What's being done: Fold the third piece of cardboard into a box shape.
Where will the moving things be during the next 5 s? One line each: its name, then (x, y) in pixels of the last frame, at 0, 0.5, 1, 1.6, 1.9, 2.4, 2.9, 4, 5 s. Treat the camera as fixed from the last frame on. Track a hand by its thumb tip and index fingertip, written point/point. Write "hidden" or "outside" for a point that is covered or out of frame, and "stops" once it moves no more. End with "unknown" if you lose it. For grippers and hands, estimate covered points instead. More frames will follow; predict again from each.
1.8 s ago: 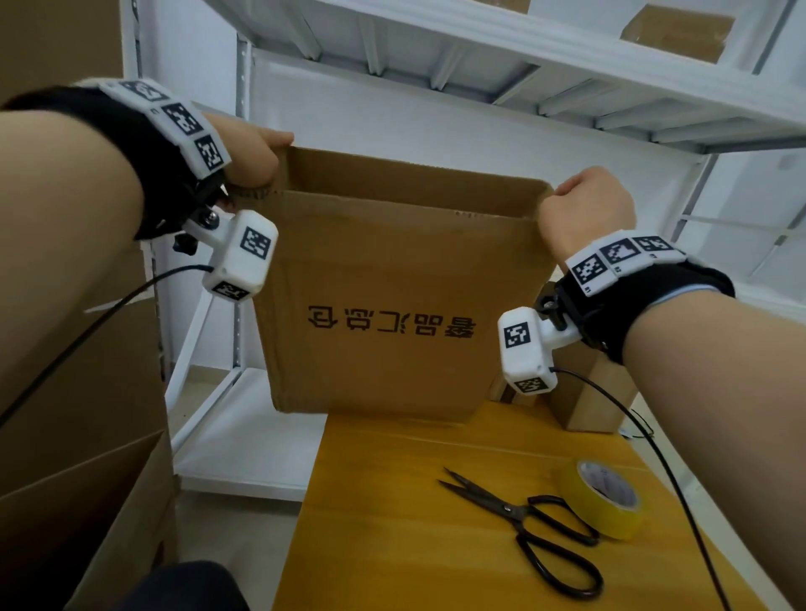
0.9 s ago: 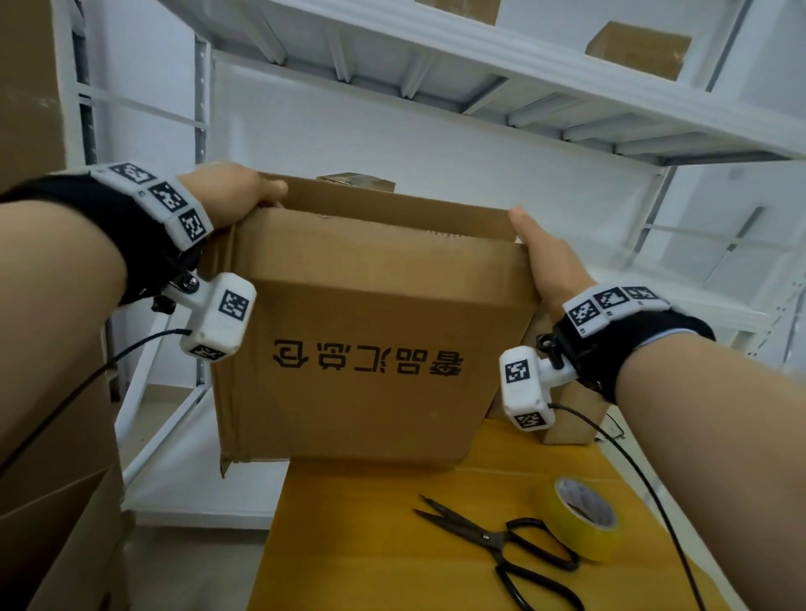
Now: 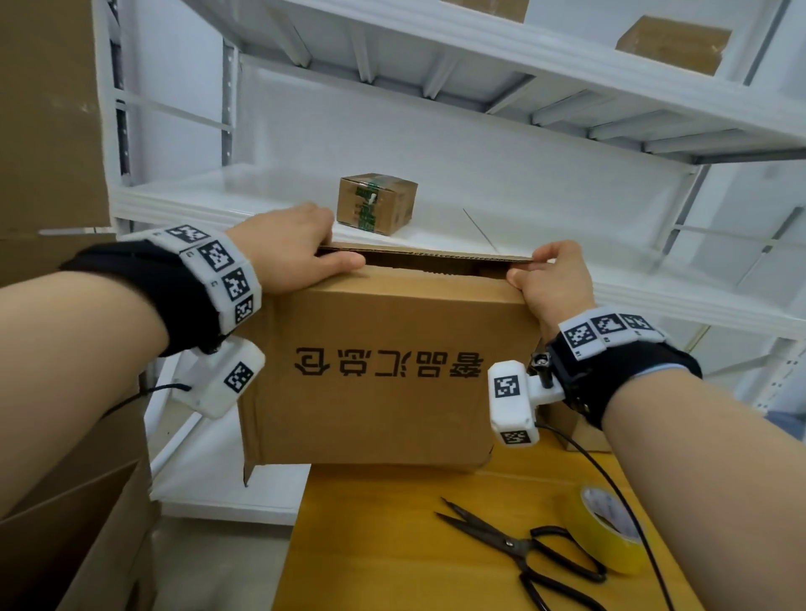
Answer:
left hand: (367, 257)/(329, 249) (471, 292)/(429, 263) (468, 290)/(422, 254) (481, 290)/(442, 258) (478, 288)/(440, 264) (476, 289)/(443, 264) (474, 290)/(441, 267) (354, 256)/(322, 232) (452, 267)/(416, 262)
right hand: (512, 269)/(534, 253) (524, 265)/(510, 261) (523, 271)/(505, 249) (526, 264)/(509, 253) (546, 271)/(535, 269) (518, 272)/(521, 276) (550, 275)/(547, 291) (429, 262)/(434, 250) (462, 270)/(466, 259)

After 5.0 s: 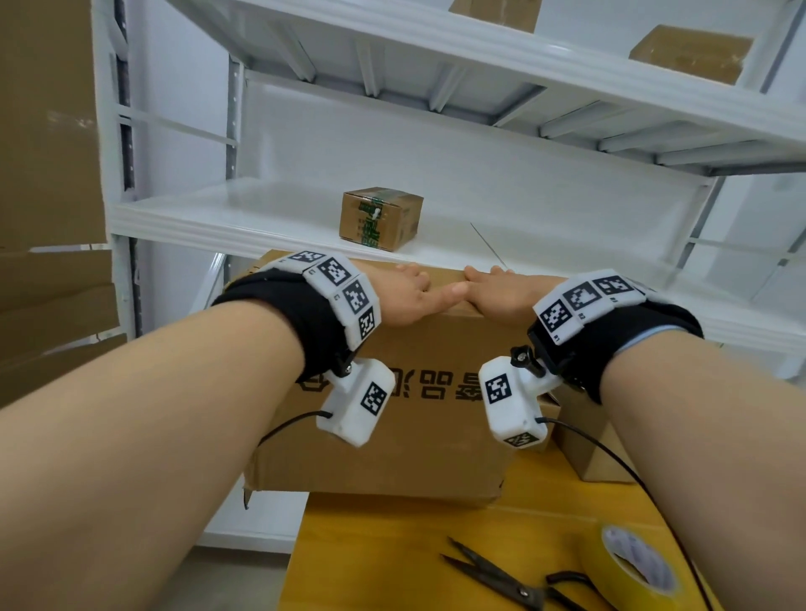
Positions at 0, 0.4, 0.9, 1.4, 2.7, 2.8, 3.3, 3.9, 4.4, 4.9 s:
left hand: (459, 289)/(421, 282) (466, 297)/(421, 291) (470, 325)/(425, 294) (471, 322)/(425, 300) (476, 325)/(427, 304) (478, 324)/(429, 307) (438, 367)/(427, 289) (404, 353)/(408, 261) (412, 332)/(403, 267) (219, 295)/(234, 333)
right hand: (470, 289)/(473, 278) (532, 296)/(533, 300) (528, 280)/(531, 314) (527, 290)/(533, 301) (558, 280)/(558, 280) (510, 254)/(519, 260) (438, 358)/(436, 287) (427, 346)/(415, 271) (407, 336)/(399, 276) (421, 330)/(412, 276)

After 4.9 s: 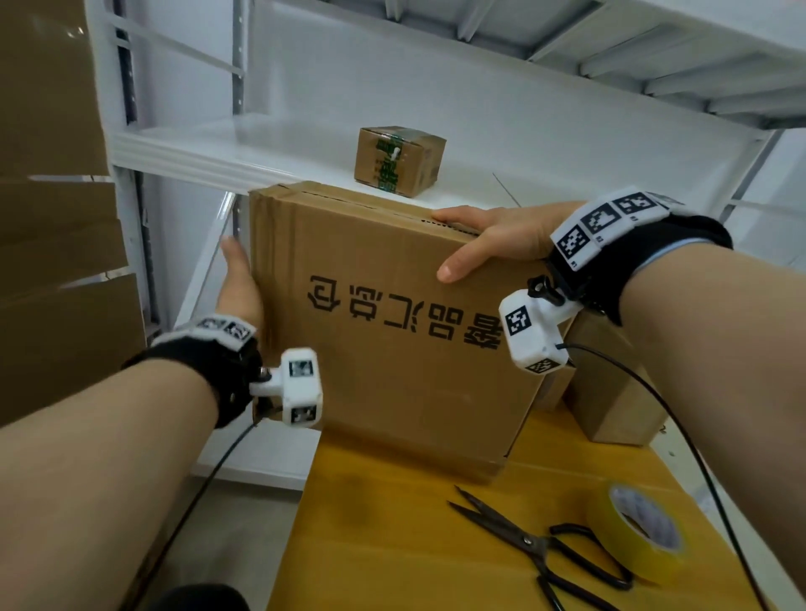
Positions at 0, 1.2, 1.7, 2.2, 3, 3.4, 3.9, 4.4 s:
large brown cardboard box with printed characters: (397, 330) (412, 329) (412, 346) (401, 336) (395, 347) (399, 338) (413, 332) (410, 330)
left hand: (228, 232)/(244, 275) (267, 326)/(274, 362) (267, 378)/(266, 384) (257, 402)/(258, 407) (294, 377)/(291, 426) (283, 371)/(294, 384) (301, 370)/(316, 384) (289, 311)/(320, 343)
right hand: (443, 278)/(435, 221) (461, 255)/(457, 215) (470, 285)/(449, 228) (468, 278)/(424, 218) (504, 267)/(435, 223) (513, 268)/(445, 222) (513, 268)/(456, 221) (489, 258)/(455, 214)

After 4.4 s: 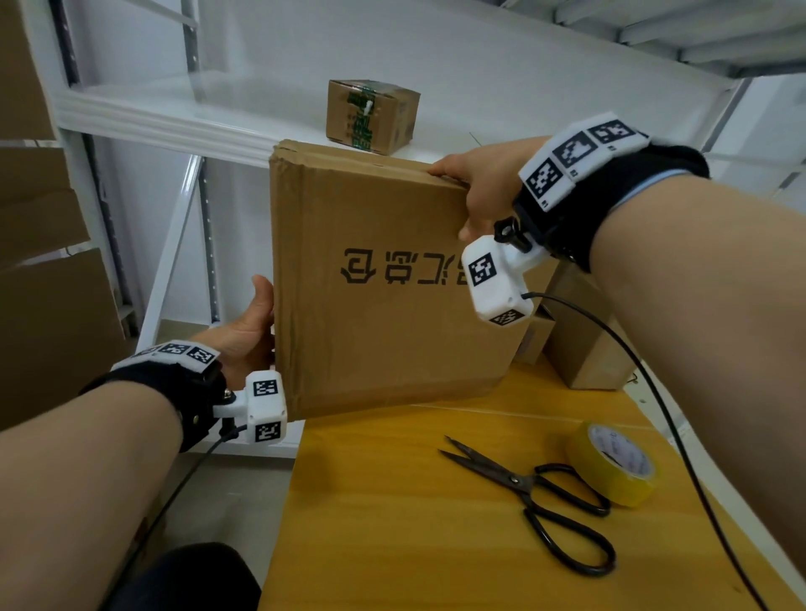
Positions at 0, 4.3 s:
large brown cardboard box with printed characters: (393, 287) (404, 314)
left hand: (269, 271)/(303, 308) (419, 296)/(433, 233)
right hand: (469, 209)/(433, 166) (499, 372)/(499, 375)

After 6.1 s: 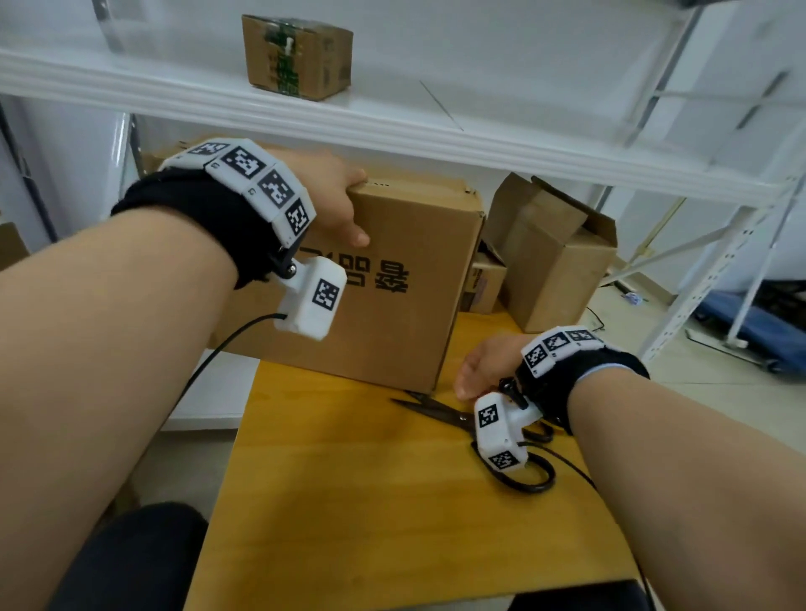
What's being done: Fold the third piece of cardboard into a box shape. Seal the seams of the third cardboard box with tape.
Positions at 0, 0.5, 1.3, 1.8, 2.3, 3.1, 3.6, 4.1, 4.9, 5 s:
large brown cardboard box with printed characters: (330, 271) (347, 270) (396, 279) (390, 278) (389, 277) (377, 279) (372, 277) (374, 282) (378, 296) (374, 294)
yellow roll of packing tape: hidden hidden (537, 387) (582, 330) (450, 87) (412, 127) (404, 132) (404, 133) (326, 105) (319, 103)
black scissors: (476, 425) (472, 449) stops
left hand: (369, 234)/(360, 166) (400, 222)/(372, 185) (464, 228)/(425, 198) (466, 224)/(439, 185) (455, 223)/(426, 191) (291, 230)/(284, 147) (287, 157)/(284, 125) (281, 157)/(286, 137) (307, 182)/(313, 128) (302, 178)/(307, 125)
right hand: (456, 398)/(461, 393) (467, 440)/(455, 435) (540, 369)/(545, 367) (573, 327)/(585, 327) (435, 84)/(457, 66) (391, 154)/(409, 134) (386, 161)/(399, 146) (385, 153)/(399, 125) (301, 104)/(308, 96) (297, 98)/(302, 93)

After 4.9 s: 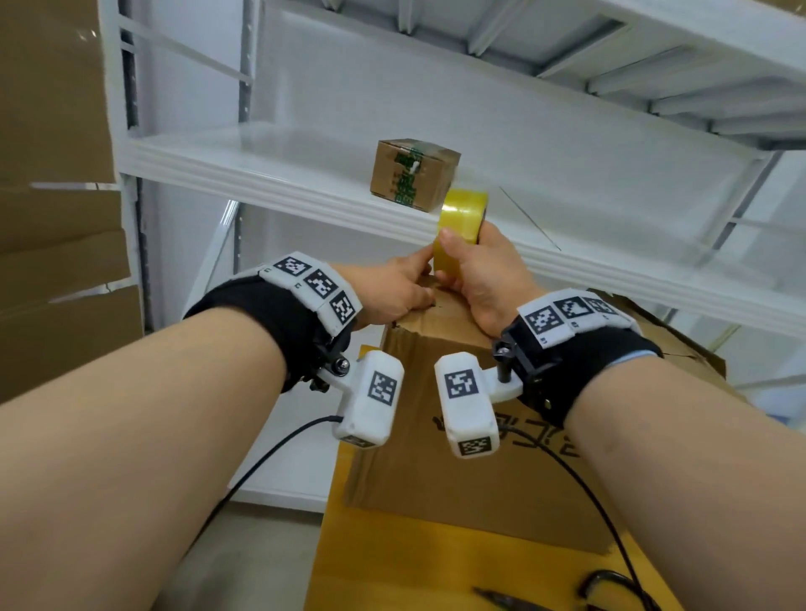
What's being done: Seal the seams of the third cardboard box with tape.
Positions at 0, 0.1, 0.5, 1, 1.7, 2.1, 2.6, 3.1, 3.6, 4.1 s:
large brown cardboard box with printed characters: (491, 426) (488, 424) (485, 424) (479, 426) (476, 418) (479, 422) (482, 419) (478, 424) stops
yellow roll of packing tape: (461, 232) (456, 231) (438, 226) (431, 226) (395, 226) (399, 226) (383, 190) (424, 197) (427, 201) (413, 210)
left hand: (439, 304)/(445, 251) (434, 300)/(440, 248) (420, 300)/(426, 237) (428, 275)/(414, 276) (399, 188)/(385, 186) (391, 183)/(380, 181) (333, 184)/(355, 194) (368, 219)/(370, 218) (373, 250)/(378, 248) (356, 269)/(361, 266)
right hand: (440, 230)/(443, 222) (438, 226)/(440, 220) (435, 197)/(428, 204) (424, 201)/(417, 208) (405, 183)/(388, 207) (403, 195)/(395, 212) (378, 238)/(405, 215) (414, 215)/(411, 217) (429, 197)/(426, 220) (413, 200)/(427, 225)

